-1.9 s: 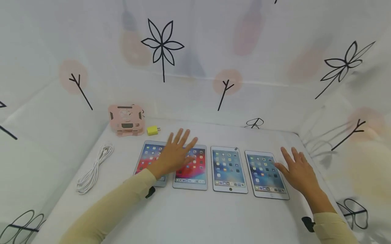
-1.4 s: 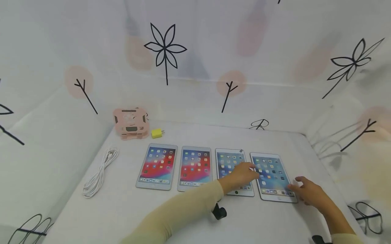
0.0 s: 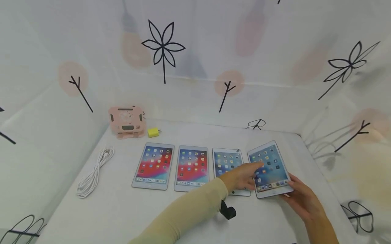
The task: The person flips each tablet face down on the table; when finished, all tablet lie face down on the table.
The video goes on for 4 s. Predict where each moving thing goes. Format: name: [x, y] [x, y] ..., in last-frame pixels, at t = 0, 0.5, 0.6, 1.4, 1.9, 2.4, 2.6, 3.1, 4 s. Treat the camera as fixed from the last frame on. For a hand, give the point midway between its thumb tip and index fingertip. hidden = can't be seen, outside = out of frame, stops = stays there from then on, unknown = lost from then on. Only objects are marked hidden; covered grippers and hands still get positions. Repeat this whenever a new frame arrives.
left hand: [268, 166] [272, 158] [270, 158] [264, 166] [264, 171] stops
right hand: [291, 177] [274, 176] [272, 176] [290, 188] stops

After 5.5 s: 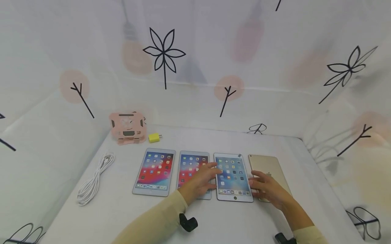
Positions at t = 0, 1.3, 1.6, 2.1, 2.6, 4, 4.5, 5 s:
gold tablet with blue wallpaper and dark home button: [233, 177] [225, 168] [225, 166] [230, 164] [233, 165] [235, 174] stops
left hand: [225, 168] [234, 159] [232, 155] [225, 151] [226, 154] [224, 174] stops
right hand: [256, 177] [233, 181] [235, 181] [250, 172] [252, 171] [254, 176] [252, 178] [252, 181]

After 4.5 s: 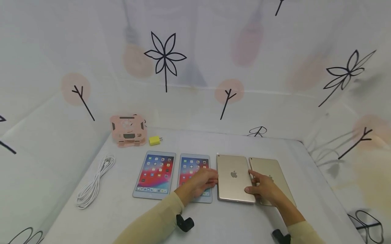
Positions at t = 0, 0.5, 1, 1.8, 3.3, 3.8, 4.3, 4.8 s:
gold tablet with red and blue wallpaper: [194, 178] [194, 178] [194, 178] [194, 178] [190, 170] [192, 166] [195, 161] [196, 169]
left hand: [224, 175] [225, 174] [212, 165] [187, 164] [203, 165] [199, 159] [189, 155] [188, 167]
right hand: [252, 181] [253, 184] [251, 171] [220, 165] [205, 156] [205, 157] [213, 160] [216, 164]

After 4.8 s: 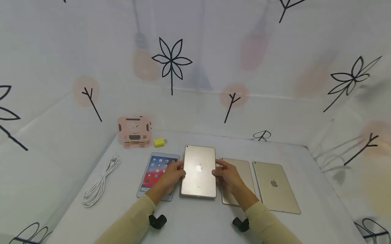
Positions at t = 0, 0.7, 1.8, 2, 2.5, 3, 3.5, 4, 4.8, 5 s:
gold tablet with red and blue wallpaper: [159, 176] [159, 176] [159, 176] [159, 176] [159, 176] [160, 176] [159, 173] [156, 165] [157, 163] [159, 163]
left hand: [191, 169] [189, 170] [174, 167] [159, 163] [146, 172] [150, 173] [156, 173] [159, 169] [158, 165] [154, 164]
right hand: [219, 167] [221, 170] [213, 165] [204, 164] [189, 163] [185, 166] [184, 164] [165, 163] [163, 163] [174, 158]

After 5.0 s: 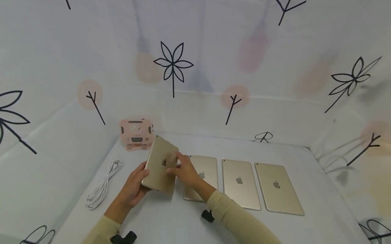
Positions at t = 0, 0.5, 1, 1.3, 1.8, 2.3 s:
gold tablet with red and blue wallpaper: [161, 165] [161, 169] [162, 174] stops
left hand: [156, 165] [151, 174] [149, 180] stops
right hand: [176, 160] [184, 159] [183, 165] [183, 163] [184, 165] [185, 168]

